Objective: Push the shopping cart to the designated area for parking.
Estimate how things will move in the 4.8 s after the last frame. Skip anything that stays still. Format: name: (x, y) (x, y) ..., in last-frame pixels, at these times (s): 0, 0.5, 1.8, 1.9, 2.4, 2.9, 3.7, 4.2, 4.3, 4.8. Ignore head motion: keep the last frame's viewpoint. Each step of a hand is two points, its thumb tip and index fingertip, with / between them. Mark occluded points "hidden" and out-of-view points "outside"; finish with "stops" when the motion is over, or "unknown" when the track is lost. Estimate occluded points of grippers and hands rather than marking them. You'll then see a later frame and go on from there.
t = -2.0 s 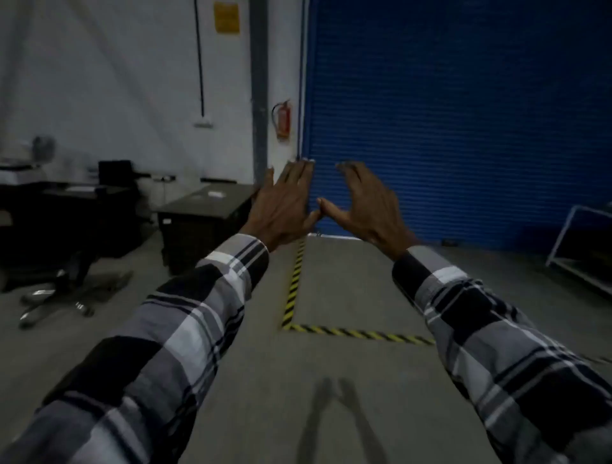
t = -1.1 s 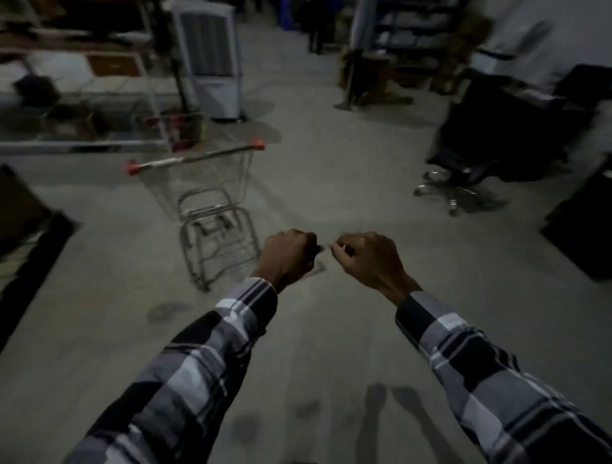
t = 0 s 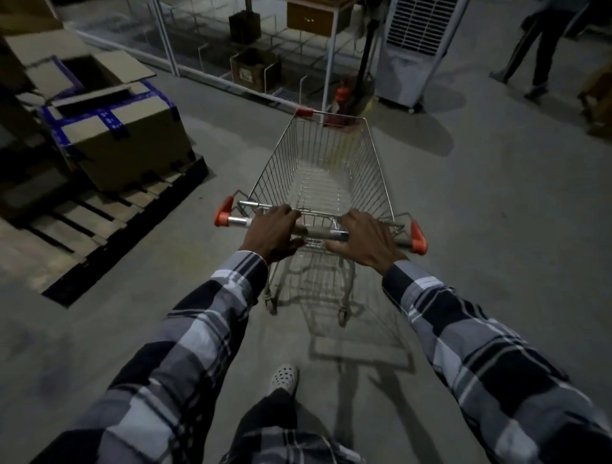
metal shopping cart with red corners: (318, 196) (319, 195) (329, 389) (326, 425) outside hidden hidden hidden hidden hidden
left hand: (304, 241)/(298, 218) (301, 233)/(281, 233) outside/(178, 452) outside outside unknown
right hand: (328, 242)/(341, 229) (309, 235)/(340, 242) outside outside outside unknown

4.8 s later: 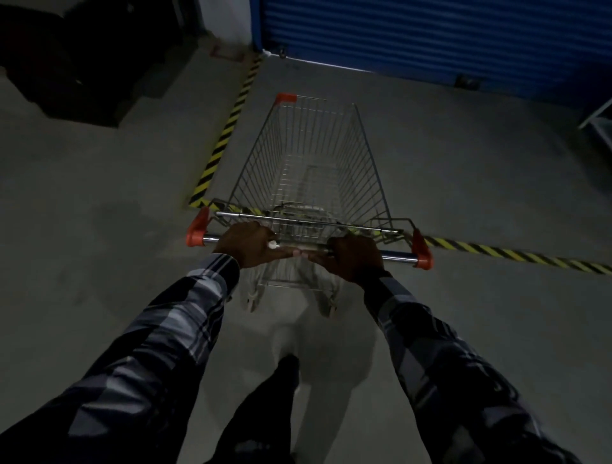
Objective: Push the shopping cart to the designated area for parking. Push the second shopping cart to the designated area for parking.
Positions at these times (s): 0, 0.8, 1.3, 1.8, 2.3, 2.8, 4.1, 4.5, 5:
metal shopping cart with red corners: (306, 187) (329, 55) (326, 20) (306, 108) stops
left hand: (297, 254)/(263, 253) (320, 92)/(305, 92) (318, 53)/(303, 60) (354, 39)/(345, 47) (441, 171)/(424, 169) outside unknown
right hand: (306, 256)/(330, 253) (331, 94)/(345, 104) (325, 43)/(336, 62) (358, 33)/(364, 45) (451, 180)/(441, 196) outside unknown

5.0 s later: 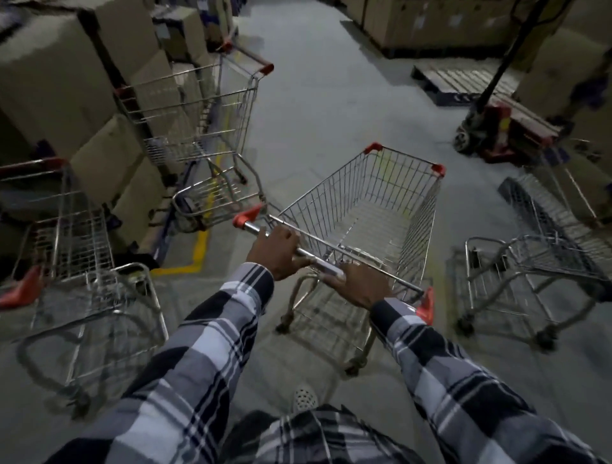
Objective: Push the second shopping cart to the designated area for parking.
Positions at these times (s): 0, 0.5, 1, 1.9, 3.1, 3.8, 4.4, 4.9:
metal shopping cart with red corners: (359, 234) (370, 242) (396, 317) outside hidden hidden hidden hidden
left hand: (313, 258)/(296, 246) (308, 280)/(275, 270) (257, 372)/(243, 331) outside unknown
right hand: (318, 274)/(339, 278) (310, 290)/(346, 312) (263, 395)/(294, 443) unknown

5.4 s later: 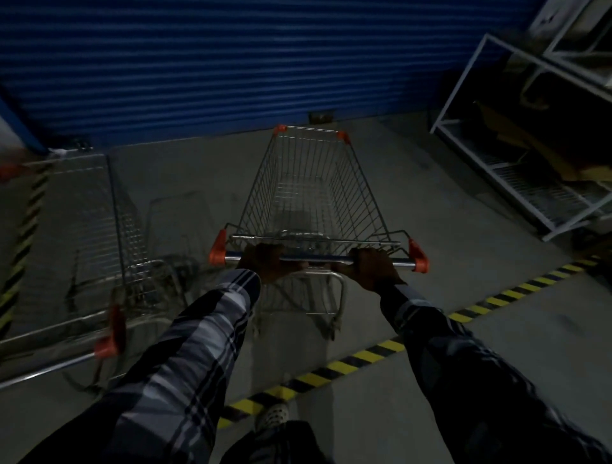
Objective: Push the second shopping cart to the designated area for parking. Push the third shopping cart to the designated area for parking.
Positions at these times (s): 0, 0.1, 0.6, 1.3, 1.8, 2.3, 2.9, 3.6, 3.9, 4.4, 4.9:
metal shopping cart with red corners: (311, 201) (309, 197) (285, 211) stops
left hand: (308, 264)/(283, 264) (311, 258)/(283, 259) (504, 346)/(447, 331) unknown
right hand: (329, 265)/(350, 266) (329, 258)/(350, 261) (502, 340)/(501, 342) unknown

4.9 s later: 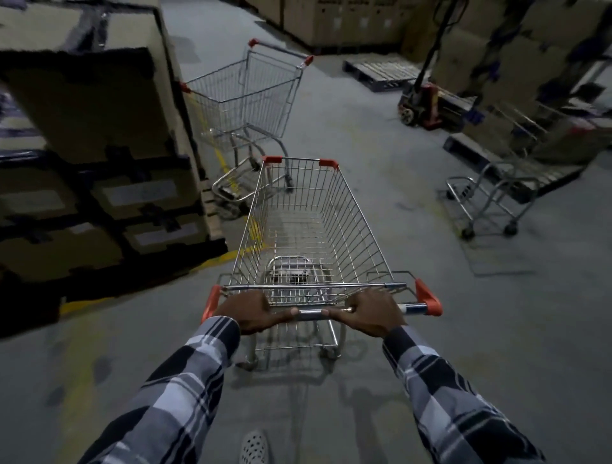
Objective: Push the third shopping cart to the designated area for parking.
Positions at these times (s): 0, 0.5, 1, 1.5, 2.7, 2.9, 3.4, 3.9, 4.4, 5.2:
metal shopping cart with red corners: (304, 244) (379, 270) (485, 288) outside outside outside outside hidden hidden hidden
left hand: (302, 306)/(258, 331) (415, 350)/(360, 369) (522, 338)/(462, 342) outside/(562, 306) outside outside outside unknown
right hand: (325, 312)/(363, 319) (440, 372)/(474, 386) (549, 376)/(573, 403) outside outside outside outside unknown

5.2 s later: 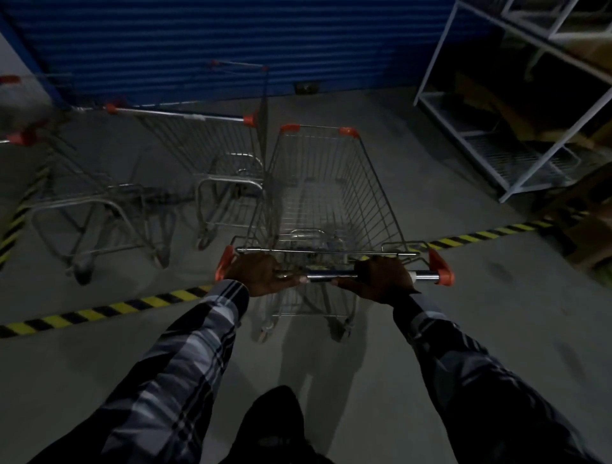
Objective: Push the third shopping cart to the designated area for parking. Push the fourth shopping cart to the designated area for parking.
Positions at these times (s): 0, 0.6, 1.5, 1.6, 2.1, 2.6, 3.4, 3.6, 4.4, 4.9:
metal shopping cart with red corners: (320, 209) (368, 101) (396, 54) (397, 52) (406, 74) hidden hidden hidden hidden hidden
left hand: (309, 275)/(287, 275) (359, 147)/(339, 160) (382, 99)/(361, 108) (383, 99)/(362, 108) (360, 119)/(347, 130) (468, 386)/(474, 399) outside unknown
right hand: (336, 281)/(358, 277) (379, 155)/(390, 167) (402, 93)/(402, 104) (401, 95)/(402, 103) (357, 120)/(360, 121) (432, 355)/(428, 353) unknown

